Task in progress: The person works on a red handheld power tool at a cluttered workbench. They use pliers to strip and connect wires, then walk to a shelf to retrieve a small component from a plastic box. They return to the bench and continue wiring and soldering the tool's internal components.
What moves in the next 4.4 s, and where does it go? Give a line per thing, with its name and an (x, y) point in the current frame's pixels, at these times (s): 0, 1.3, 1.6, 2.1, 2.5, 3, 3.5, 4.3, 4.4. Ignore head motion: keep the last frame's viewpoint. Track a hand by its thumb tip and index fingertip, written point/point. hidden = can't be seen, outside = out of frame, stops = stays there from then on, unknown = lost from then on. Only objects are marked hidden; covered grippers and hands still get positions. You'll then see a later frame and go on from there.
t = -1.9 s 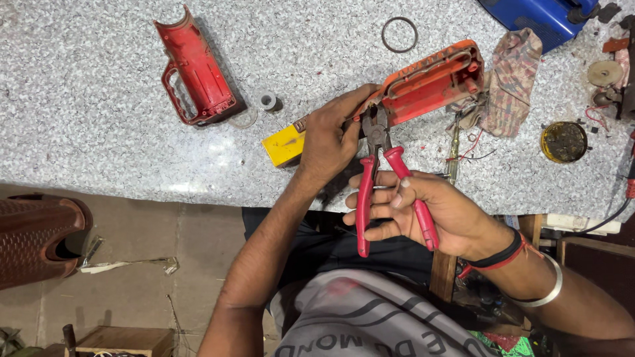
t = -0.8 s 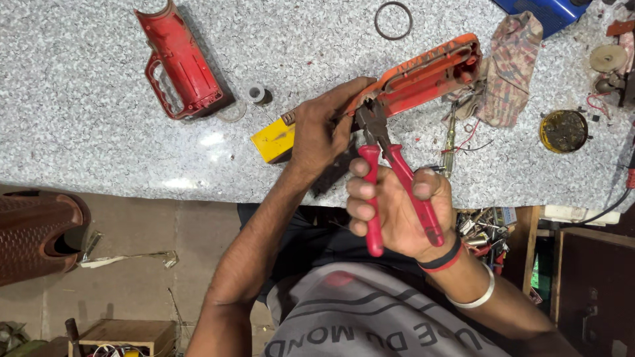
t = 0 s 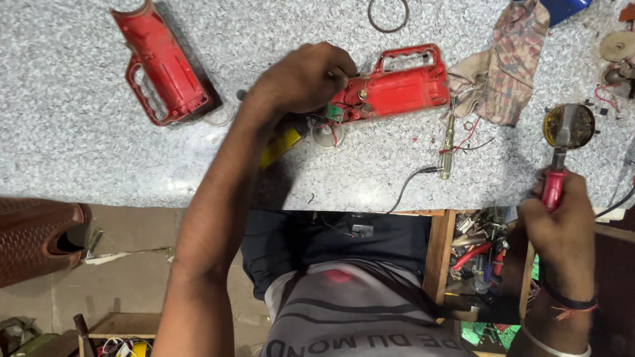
red housing half with wiring: (399, 91) (393, 100) (394, 108) stops
small green circuit board with switch: (334, 112) (319, 95) (302, 86) (306, 90) (338, 120) stops
round silver reflector: (328, 133) (328, 133) (328, 133) (321, 123) (339, 154) stops
left hand: (338, 80)/(350, 67) (303, 85)/(308, 84) (283, 83)/(289, 79) (289, 90)/(291, 86) (282, 92)/(276, 69) (370, 160)/(374, 148) (368, 147)/(367, 142) (361, 142)/(362, 136) (359, 137)/(357, 126)
right hand: (525, 205)/(537, 185) (348, 160)/(360, 137) (334, 149)/(349, 133) (331, 143)/(343, 128) (351, 132)/(356, 128) (382, 161)/(387, 154) (397, 140)/(392, 131) (472, 136)/(472, 118) (562, 123)/(558, 117)

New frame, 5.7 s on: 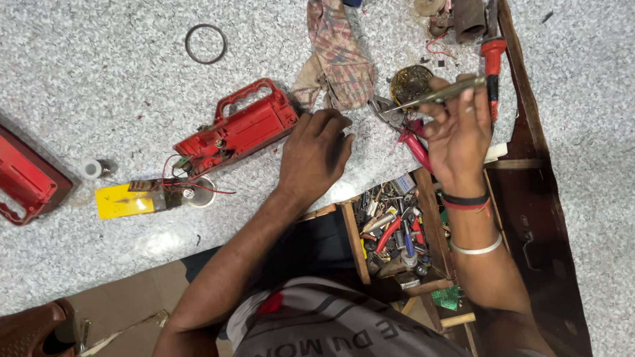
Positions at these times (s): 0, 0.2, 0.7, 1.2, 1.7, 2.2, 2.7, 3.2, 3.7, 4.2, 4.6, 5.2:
red housing half with wiring: (241, 131) (241, 131) (241, 131) (241, 131) (241, 131) (241, 131) (241, 131) (241, 131) (241, 131) (254, 122) (260, 134) (259, 135)
clear-handled tester screwdriver: (439, 95) (480, 81) (477, 85) (482, 72) (456, 73) (459, 75) (463, 76) (455, 72) (464, 67) (322, 98) (273, 143) (276, 148)
left hand: (350, 139)/(346, 125) (378, 134)/(372, 114) (421, 109)/(401, 68) (363, 62)/(372, 41) (394, 95)/(388, 40) (392, 95)/(385, 40) (394, 94)/(387, 37) (394, 93)/(387, 40) (396, 91)/(388, 34) (232, 166)/(201, 124) (239, 178)/(214, 135) (241, 181)/(216, 137)
right hand: (472, 90)/(462, 78) (519, 69)/(498, 63) (485, 79)/(478, 75) (495, 66)/(483, 74) (445, 70)/(459, 68) (448, 71)/(463, 69) (457, 74)/(473, 70) (446, 77)/(463, 69) (472, 63)/(470, 66) (339, 97)/(344, 93) (288, 149)/(285, 135) (287, 151)/(286, 138)

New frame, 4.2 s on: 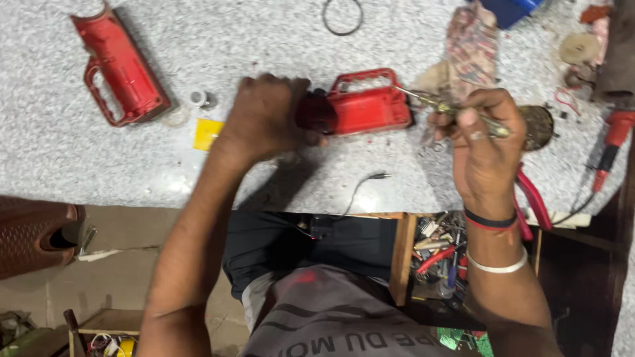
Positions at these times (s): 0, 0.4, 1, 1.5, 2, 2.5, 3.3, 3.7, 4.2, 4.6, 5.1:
red housing half with wiring: (357, 107) (362, 121) (362, 122) (363, 123) (361, 122) (365, 117) (362, 116) (353, 110) (349, 104) stops
clear-handled tester screwdriver: (454, 110) (385, 138) (386, 144) (380, 137) (369, 140) (368, 153) (368, 152) (473, 141) (453, 144) stops
left hand: (320, 141)/(306, 91) (320, 155)/(315, 105) (323, 158)/(317, 108) (322, 158)/(317, 107) (327, 155)/(321, 104) (328, 160)/(310, 112) (327, 160)/(311, 111) (327, 150)/(312, 80) (296, 138)/(298, 119) (318, 167)/(315, 148) (322, 122)/(314, 109)
right hand: (462, 113)/(466, 111) (379, 144)/(384, 130) (377, 145)/(383, 133) (370, 133)/(376, 127) (364, 141)/(368, 135) (366, 147)/(373, 147) (368, 147)/(375, 150) (462, 150)/(483, 157) (358, 165)/(360, 151) (329, 159)/(333, 155) (360, 139)/(364, 129)

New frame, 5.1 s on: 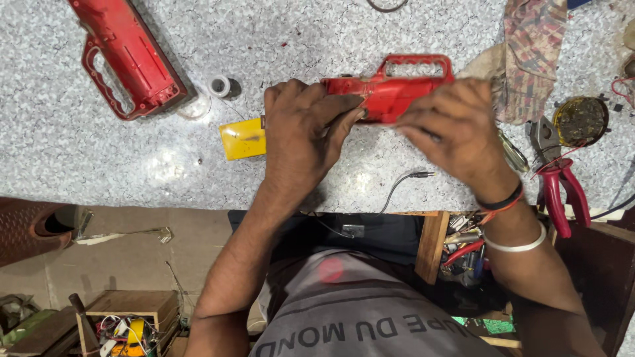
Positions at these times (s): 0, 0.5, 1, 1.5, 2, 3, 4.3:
red housing half with wiring: (392, 97) (407, 123) (410, 128) (410, 127) (418, 119) (470, 128) (470, 128)
red-handled soldering iron: hidden hidden hidden hidden hidden (612, 188) (553, 141)
small solder wire spool: (220, 86) (220, 86) (220, 86) (220, 86) (220, 86) (209, 87) (396, 98)
left hand: (362, 116)/(353, 100) (364, 136)/(358, 124) (354, 125)/(355, 114) (344, 129)/(350, 115) (349, 119)/(355, 104) (212, 103)/(199, 77) (423, 100)/(403, 90)
right hand: (397, 131)/(404, 121) (387, 153)/(389, 151) (387, 156)/(389, 154) (537, 181)/(548, 176) (541, 196)/(547, 189) outside (606, 172)/(575, 161)

